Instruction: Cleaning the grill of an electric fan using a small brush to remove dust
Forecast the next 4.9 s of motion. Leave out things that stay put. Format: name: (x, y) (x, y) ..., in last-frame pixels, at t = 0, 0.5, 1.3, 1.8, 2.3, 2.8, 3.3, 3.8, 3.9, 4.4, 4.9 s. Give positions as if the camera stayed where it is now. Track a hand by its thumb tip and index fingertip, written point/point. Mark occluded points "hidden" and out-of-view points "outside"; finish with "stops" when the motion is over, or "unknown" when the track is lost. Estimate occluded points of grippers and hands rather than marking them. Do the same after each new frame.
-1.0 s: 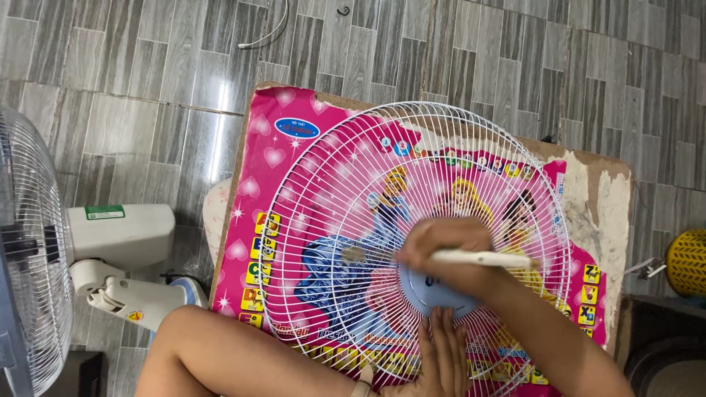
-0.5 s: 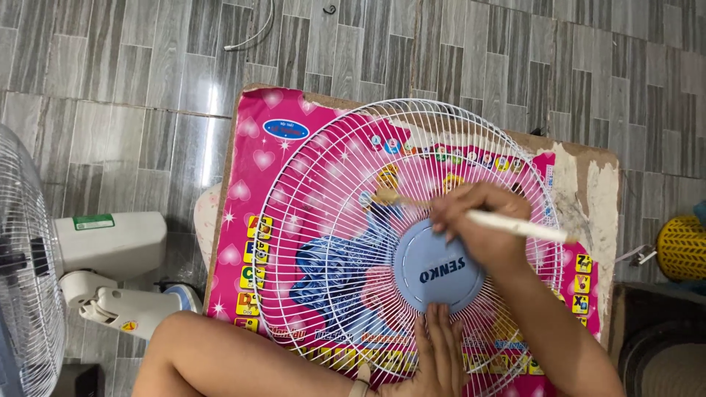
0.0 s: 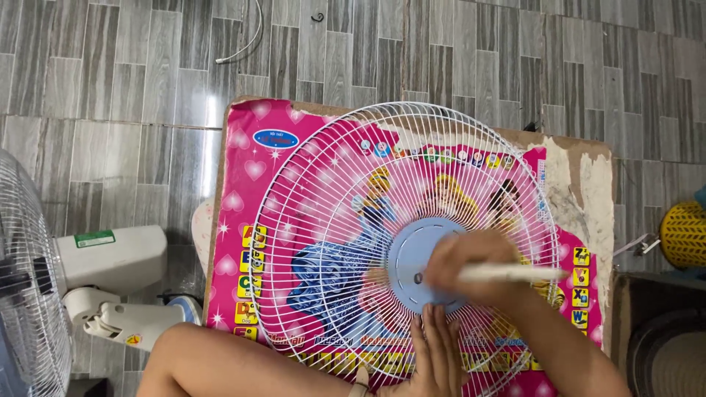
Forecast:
small white-handled brush: (469, 273) (482, 232) (443, 232) (437, 229) (524, 203) (567, 284) (503, 304) (482, 312) (492, 317) (647, 268) (447, 246)
left hand: (466, 368)/(449, 322) (459, 347)/(452, 316) (445, 342)/(431, 308) (419, 316)/(424, 301) (445, 346)/(429, 306) (432, 336)/(434, 310) (432, 351)/(438, 350) (424, 348)/(434, 349) (419, 346)/(431, 347) (425, 341)/(420, 344) (447, 311)/(416, 274)
right hand: (430, 278)/(448, 286) (463, 238)/(459, 236) (415, 243)/(411, 245) (408, 237)/(401, 235) (486, 197)/(478, 195) (519, 273)/(508, 278) (468, 276)/(485, 285) (445, 291)/(466, 313) (458, 298)/(481, 319) (605, 240)/(622, 239) (413, 242)/(440, 246)

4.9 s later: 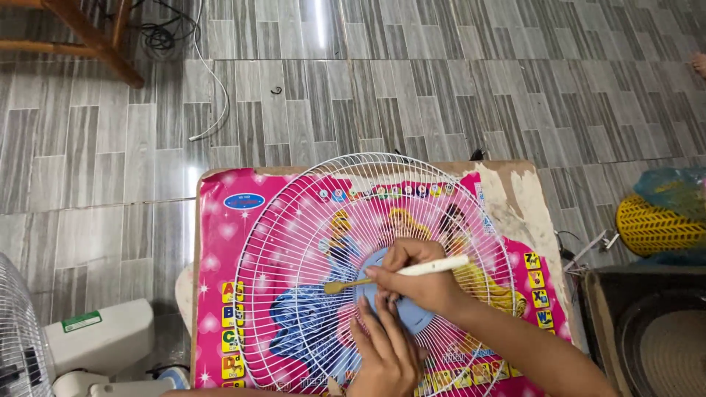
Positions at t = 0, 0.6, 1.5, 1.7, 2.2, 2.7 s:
small white-handled brush: (399, 273) (456, 219) (382, 279) (393, 241) (388, 331) (388, 339)
left hand: (424, 336)/(389, 305) (426, 330)/(386, 302) (409, 341)/(395, 311) (379, 368)/(381, 344) outside/(396, 384) outside
right hand: (378, 276)/(401, 274) (433, 219)/(442, 227) (362, 275)/(379, 282) (369, 251)/(384, 258) (393, 326)/(367, 309) (622, 347)/(658, 336)

